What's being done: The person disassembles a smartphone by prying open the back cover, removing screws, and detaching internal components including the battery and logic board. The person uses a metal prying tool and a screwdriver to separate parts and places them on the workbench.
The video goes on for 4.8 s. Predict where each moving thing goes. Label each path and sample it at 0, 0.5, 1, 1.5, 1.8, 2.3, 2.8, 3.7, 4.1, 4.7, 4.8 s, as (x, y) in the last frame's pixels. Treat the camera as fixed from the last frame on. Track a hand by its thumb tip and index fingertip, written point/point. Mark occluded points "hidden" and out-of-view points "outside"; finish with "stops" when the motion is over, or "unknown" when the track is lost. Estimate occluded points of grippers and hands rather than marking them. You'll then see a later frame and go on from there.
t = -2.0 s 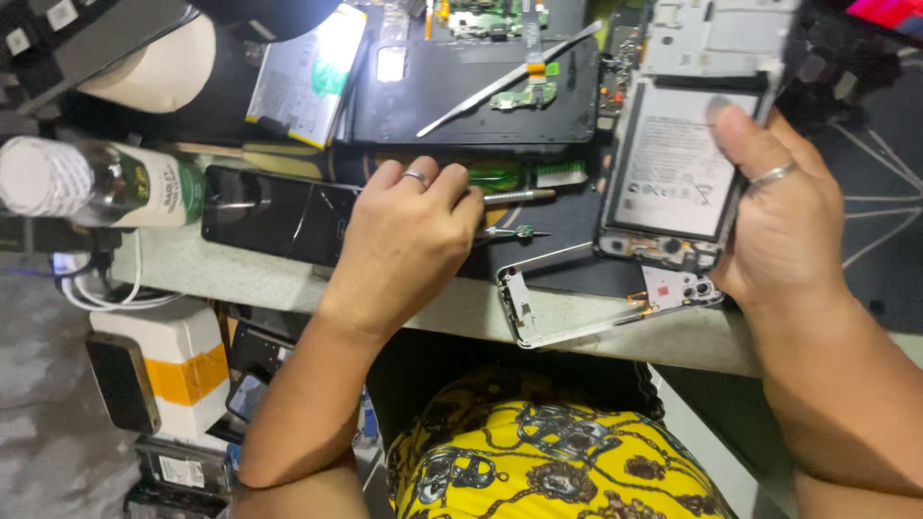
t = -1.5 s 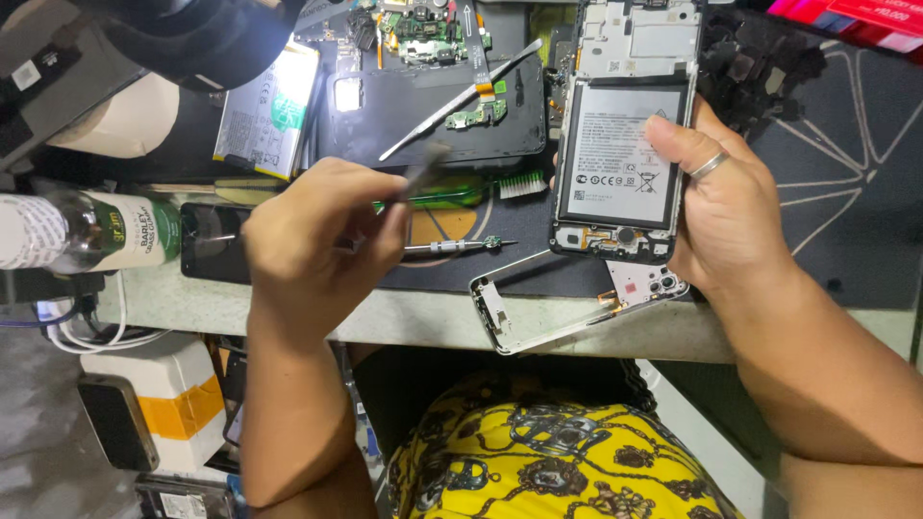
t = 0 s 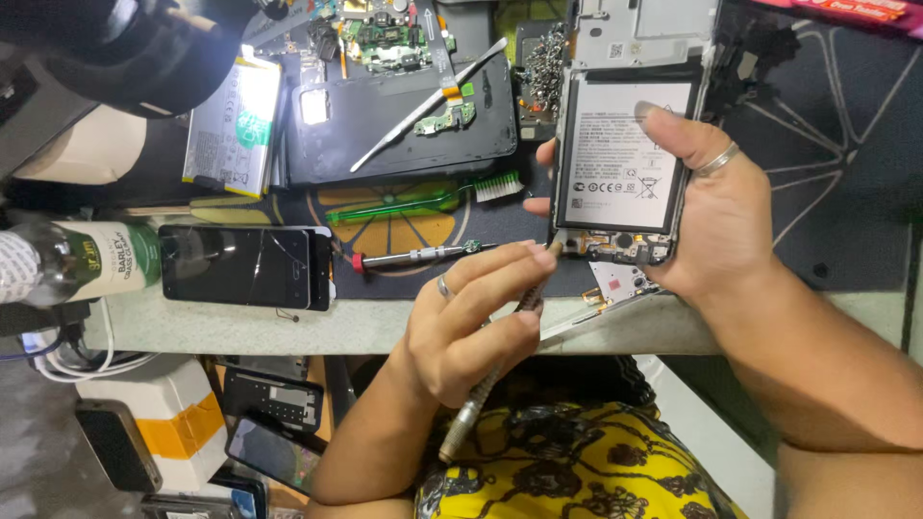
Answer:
phone chassis with metal midplate: (632, 118) (615, 129) (636, 127) (634, 132) (642, 129) (646, 128) (642, 137) (655, 140) (663, 146) (611, 148) (610, 152)
gray phone battery with black edges: (623, 156) (617, 166) (627, 168) (629, 172) (634, 174) (635, 171) (629, 182) (641, 175) (653, 178) (608, 165) (606, 170)
knurled metal craft knife: (502, 350) (532, 362) (519, 361) (515, 364) (528, 363) (538, 349) (539, 367) (528, 366) (528, 367) (437, 322) (436, 328)
left hand: (548, 320)/(519, 309) (540, 331)/(536, 361) (537, 331)/(522, 348) (547, 339)/(524, 350) (541, 334)/(527, 355) (547, 323)/(538, 358) (549, 318)/(540, 356) (545, 322)/(537, 336) (552, 322)/(531, 346) (489, 316)/(461, 294) (489, 320)/(461, 295)
right hand: (659, 114)/(573, 113) (656, 118)/(555, 144) (669, 124)/(562, 147) (677, 123)/(561, 155) (689, 130)/(570, 149) (688, 118)/(580, 162) (673, 132)/(566, 171) (704, 134)/(579, 166) (716, 132)/(599, 165) (661, 174)/(554, 146) (652, 180)/(548, 148)

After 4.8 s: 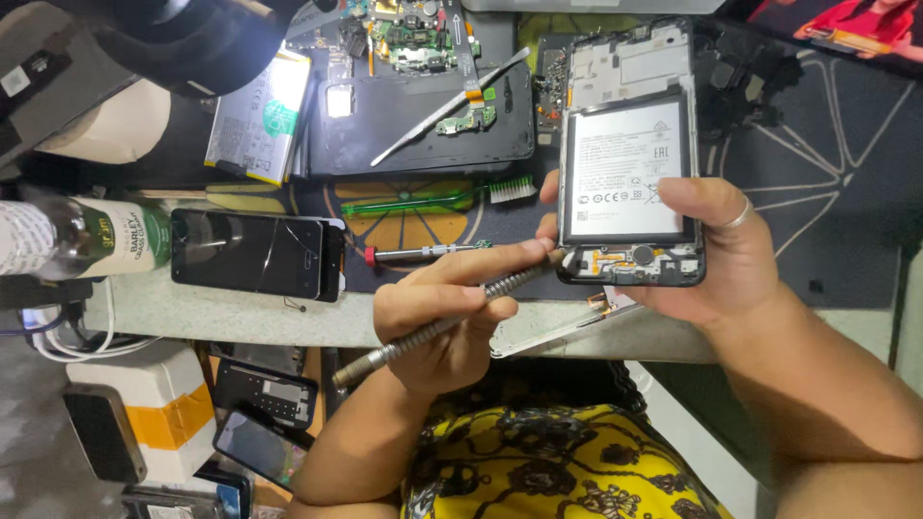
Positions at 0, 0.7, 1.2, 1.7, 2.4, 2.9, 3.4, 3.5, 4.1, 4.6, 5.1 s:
phone chassis with metal midplate: (630, 153) (654, 110) (555, 94) (572, 110) (605, 47) (613, 32) (628, 28) (629, 26) (660, 13) (583, 45) (548, 70)
gray phone battery with black edges: (625, 170) (620, 147) (544, 132) (565, 108) (595, 74) (599, 67) (618, 59) (619, 58) (652, 45) (576, 84) (542, 109)
knurled metal craft knife: (450, 317) (419, 323) (440, 350) (439, 357) (395, 284) (422, 251) (427, 219) (486, 226) (469, 249) stops
thin flat metal spudger: (450, 107) (450, 107) (450, 107) (450, 107) (450, 107) (450, 107) (450, 107) (450, 107) (457, 99) (432, 127) (289, 181)
left hand: (503, 312)/(477, 286) (501, 275)/(465, 274) (497, 280)/(483, 285) (496, 298)/(487, 301) (430, 264)/(423, 235) (450, 237)/(437, 212) (443, 227)/(438, 195) (452, 235)/(462, 199) (406, 173)/(390, 137) (374, 175)/(389, 133) (268, 171)/(242, 164)
right hand: (672, 181)/(565, 146) (596, 194)/(608, 116) (521, 190)/(548, 73) (542, 222)/(572, 63) (628, 64)/(633, 22) (659, 50)/(645, 18) (674, 43)/(657, 15) (681, 38)/(665, 8) (726, 20)/outside (632, 71)/(615, 30) (590, 100)/(570, 57)

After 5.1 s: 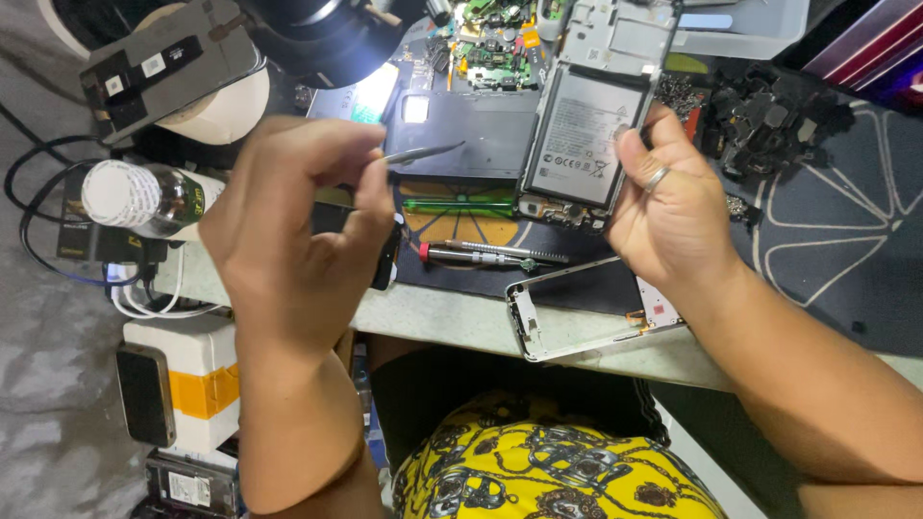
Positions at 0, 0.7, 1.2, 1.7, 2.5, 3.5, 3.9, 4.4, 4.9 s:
phone chassis with metal midplate: (597, 104) (665, 58) (667, 50) (662, 59) (700, 57) (691, 98) (687, 100) (690, 99) (755, 58)
gray phone battery with black edges: (588, 136) (651, 85) (649, 84) (648, 92) (687, 82) (685, 130) (679, 129) (680, 128) (744, 87)
thin flat metal spudger: (389, 157) (449, 156) (483, 155) (500, 163) (571, 220) (588, 272) (584, 252) (556, 230) (519, 196)
left hand: (374, 148)/(366, 135) (519, 104)/(511, 93) (526, 180)/(496, 150) (545, 187)/(516, 159) (581, 227)/(516, 256) (605, 253)/(570, 287) (607, 242)/(575, 260) (610, 246)/(579, 218) (560, 220)/(498, 208)
right hand: (632, 131)/(618, 95) (686, 101)/(679, 46) (688, 100)/(686, 39) (683, 106)/(681, 44) (750, 87)/(719, 37) (798, 100)/(642, 84) (788, 99)/(642, 87) (791, 98)/(649, 87) (879, 73)/(717, 60)

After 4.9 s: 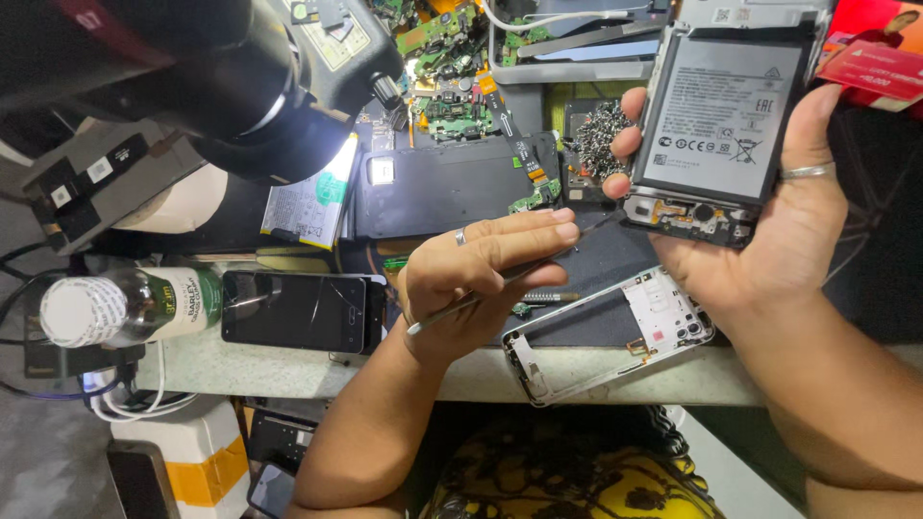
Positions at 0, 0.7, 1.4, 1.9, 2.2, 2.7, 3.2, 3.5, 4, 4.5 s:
phone chassis with metal midplate: (724, 89) (665, 131) (597, 180) (628, 141) (620, 156) (619, 132) (614, 138) (630, 122) (626, 116) (645, 97)
gray phone battery with black edges: (718, 118) (655, 164) (597, 206) (439, 144) (473, 165) (611, 187) (608, 200) (615, 178) (611, 169) (620, 170)
thin flat metal spudger: (512, 274) (512, 326) (527, 328) (375, 307) (424, 327) (509, 257) (501, 240) (497, 233) (489, 227) (504, 237)
left hand: (556, 276)/(491, 274) (572, 284)/(577, 260) (555, 273)/(565, 242) (403, 218)/(414, 210) (454, 225)/(433, 220) (585, 243)/(546, 206) (569, 238)/(567, 239) (567, 230)/(576, 194) (558, 225)/(568, 192) (563, 220)/(544, 169)
right hand: (852, 95)/(686, 93) (761, 134)/(611, 120) (688, 176)/(562, 179) (641, 181)/(639, 87) (640, 191)/(614, 145) (640, 165)/(614, 152) (645, 166)/(617, 169) (658, 155)/(624, 158) (649, 168)/(616, 162) (639, 192)/(627, 190)

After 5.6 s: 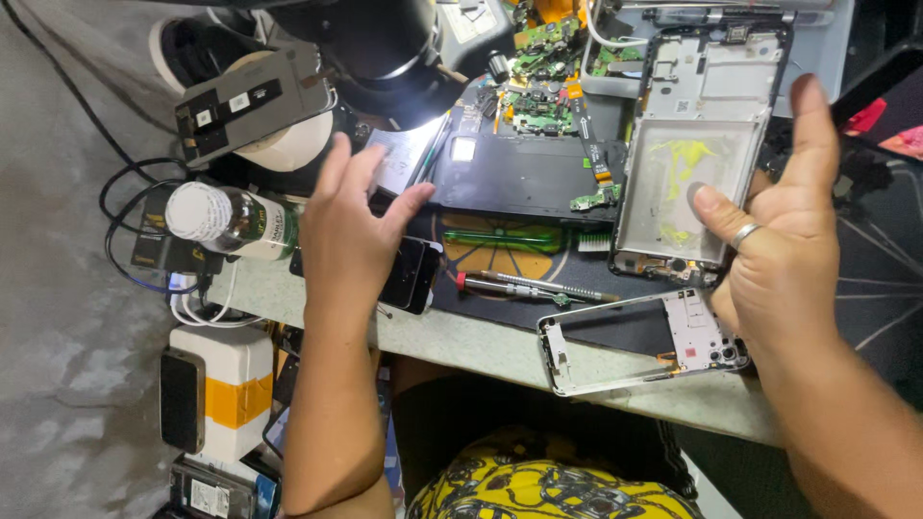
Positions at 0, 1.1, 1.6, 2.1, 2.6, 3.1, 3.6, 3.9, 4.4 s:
phone chassis with metal midplate: (698, 151) (726, 139) (723, 143) (767, 129) (785, 127) (773, 126) (766, 130) (763, 135) (713, 169)
thin flat metal spudger: hidden (623, 183) (614, 181) (660, 267) (656, 277) (646, 270) (643, 267) (658, 267) (618, 208)
left hand: (429, 184)/(376, 145) (649, 201)/(632, 204) (650, 197)/(633, 199) (679, 258)/(721, 222) (648, 256)/(671, 244) (651, 255)/(670, 234) (640, 257)/(653, 238) (663, 258)/(675, 206) (660, 239)/(654, 214)
right hand: (697, 199)/(797, 77) (745, 178)/(763, 118) (735, 179)/(810, 97) (869, 152)/(699, 127) (897, 141)/(719, 112) (878, 139)/(718, 109) (871, 150)/(716, 116) (843, 162)/(711, 118) (814, 168)/(811, 180)

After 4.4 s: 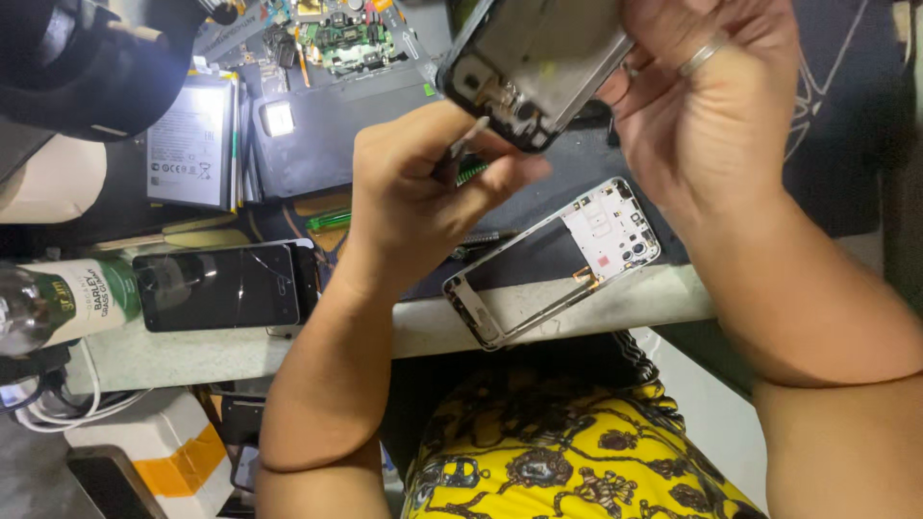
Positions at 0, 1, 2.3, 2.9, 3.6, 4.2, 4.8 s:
phone chassis with metal midplate: (548, 58) outside outside outside outside (564, 80) (560, 141)
thin flat metal spudger: (459, 148) (371, 150) (320, 87) (326, 84) (340, 98) (442, 150) (430, 134)
white hollow phone frame: (551, 264) (570, 125) (425, 4) (432, 7) (445, 21) (459, 100) (459, 100)
left hand: (522, 167)/(501, 142) (448, 131)/(430, 138) (386, 67)/(376, 82) (388, 68)/(382, 80) (401, 70)/(391, 84) (501, 140)/(475, 69) (491, 136)/(500, 141)
right hand: (659, 13)/(660, 32) outside outside outside outside (624, 10)/(571, 14) (560, 82)/(540, 52)

